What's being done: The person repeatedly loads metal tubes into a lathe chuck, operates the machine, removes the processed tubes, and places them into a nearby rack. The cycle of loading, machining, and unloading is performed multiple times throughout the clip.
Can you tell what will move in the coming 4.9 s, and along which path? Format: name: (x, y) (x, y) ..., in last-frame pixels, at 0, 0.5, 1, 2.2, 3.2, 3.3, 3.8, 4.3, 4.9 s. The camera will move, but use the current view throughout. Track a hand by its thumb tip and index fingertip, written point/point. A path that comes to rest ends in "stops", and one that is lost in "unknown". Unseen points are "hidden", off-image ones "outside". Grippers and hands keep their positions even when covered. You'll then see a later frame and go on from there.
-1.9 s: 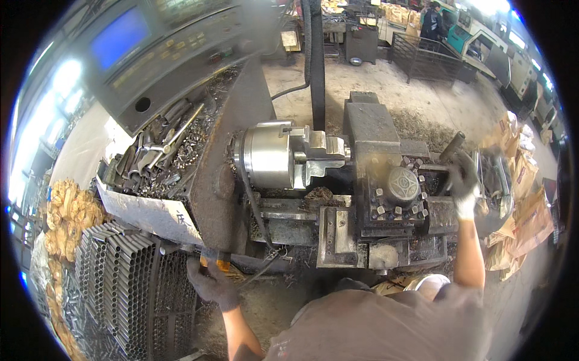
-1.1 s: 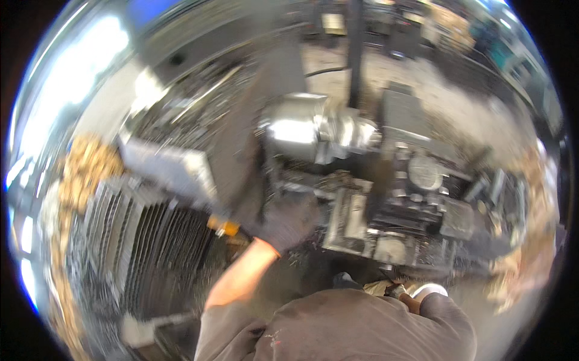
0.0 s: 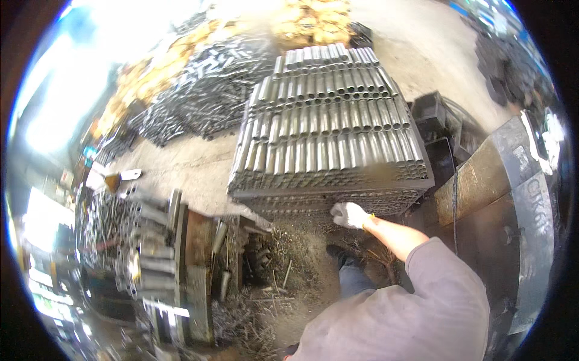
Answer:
short steel tube: hidden (380, 98) (381, 105) outside outside stops
short steel tube: hidden (386, 91) (388, 106) outside outside stops
left hand: (302, 333)/(300, 335) (300, 290)/(298, 291) (303, 291)/(301, 294) outside outside outside outside outside outside
right hand: (337, 218)/(335, 211) (377, 97)/(387, 86) (394, 121)/(389, 123) outside outside outside outside outside (162, 355)/(161, 352)

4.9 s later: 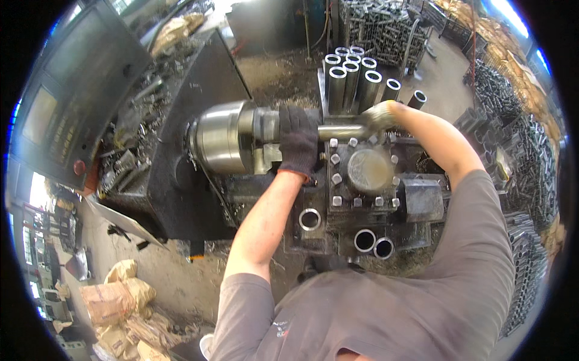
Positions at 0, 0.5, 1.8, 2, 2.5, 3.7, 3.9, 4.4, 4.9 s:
short steel tube: (342, 132) hidden hidden hidden (394, 108) (285, 336) outside outside outside
short steel tube: (309, 226) (301, 209) (298, 133) (299, 131) (314, 131) hidden hidden hidden hidden
left hand: (311, 129)/(306, 114) (320, 219)/(310, 204) (186, 263)/(196, 268) (192, 261)/(200, 265) (122, 198)/(104, 186) (300, 360)/outside outside outside/(398, 356) outside
right hand: (365, 141)/(361, 134) (340, 131)/(324, 110) (318, 144)/(310, 136) (313, 135)/(303, 131) (393, 125)/(394, 116) (294, 342)/(279, 331) outside outside outside

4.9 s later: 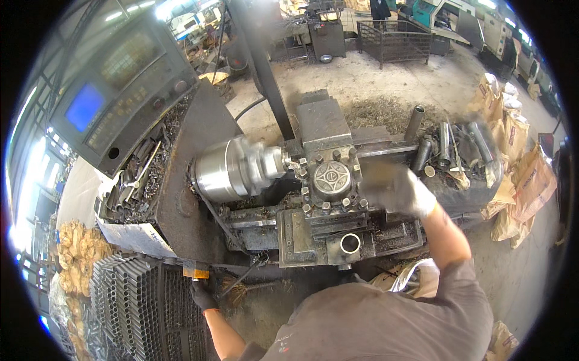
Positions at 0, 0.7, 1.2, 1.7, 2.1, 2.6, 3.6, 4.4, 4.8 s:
short steel tube: (288, 161) (288, 161) (288, 161) (288, 161) (288, 161) (277, 161) (442, 268) hidden hidden
short steel tube: (345, 248) (345, 248) (345, 248) (345, 248) (345, 248) (345, 248) (345, 248) (305, 133) (307, 160)
left hand: (204, 278)/(198, 278) (250, 303)/(250, 303) (263, 286)/(263, 284) (267, 287)/(267, 286) (266, 267)/(265, 262) (291, 213)/(282, 191) (290, 168)/(282, 144) (218, 276)/(224, 270) (191, 285)/(201, 282)
right hand: (369, 195)/(363, 185) (322, 68)/(320, 70) (341, 156)/(336, 155) (403, 142)/(400, 145) (369, 20)/(371, 19) (295, 169)/(298, 160) (434, 269)/(440, 270) (338, 135)/(335, 126) (328, 164)/(328, 157)

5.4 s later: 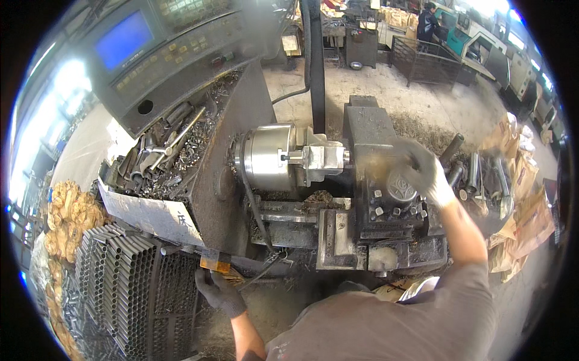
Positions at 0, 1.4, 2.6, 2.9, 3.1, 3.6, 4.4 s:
left hand: (210, 270)/(202, 269) outside outside outside outside outside outside
right hand: (400, 165)/(395, 139) (303, 290)/(301, 288) outside/(238, 359) outside unknown

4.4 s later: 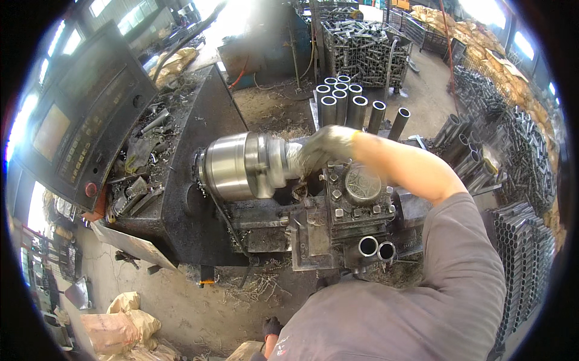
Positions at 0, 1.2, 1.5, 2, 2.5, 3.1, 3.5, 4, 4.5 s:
short steel tube: hidden (340, 152) (352, 155) (352, 155) hidden hidden hidden hidden hidden
short steel tube: (361, 250) (361, 250) (361, 250) (313, 227) (325, 156) (323, 158) (325, 157) (329, 159) (327, 150)
left hand: (281, 319)/(277, 320) (275, 301)/(274, 301) (331, 270)/(323, 252) (325, 238)/(308, 209) (223, 270)/(228, 268) (189, 292)/(202, 295) (188, 292)/(202, 294) (187, 292)/(201, 295) (190, 288)/(201, 293)
right hand: (308, 153)/(304, 160) (364, 157)/(357, 153) (373, 149)/(371, 136) (377, 211)/(359, 181) (350, 161)/(349, 155) (347, 164)/(348, 160) (350, 168)/(344, 158) (390, 163)/(389, 151) (348, 163)/(342, 148)

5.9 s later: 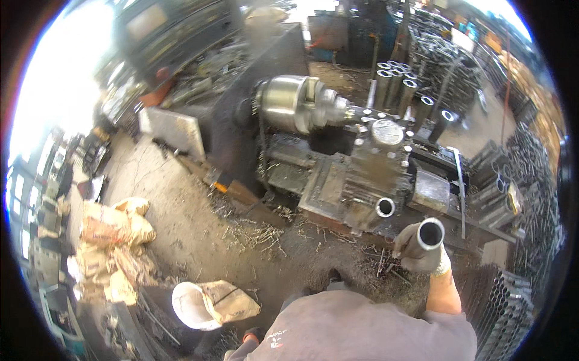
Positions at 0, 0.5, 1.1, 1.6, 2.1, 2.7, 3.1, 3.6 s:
short steel tube: (422, 240) (236, 326) outside outside stops
left hand: (259, 322)/(256, 322) (261, 342)/(261, 339) outside outside outside (318, 359)/(319, 359) outside outside
right hand: (399, 264)/(400, 244) (250, 326)/(239, 316) outside outside outside outside outside outside

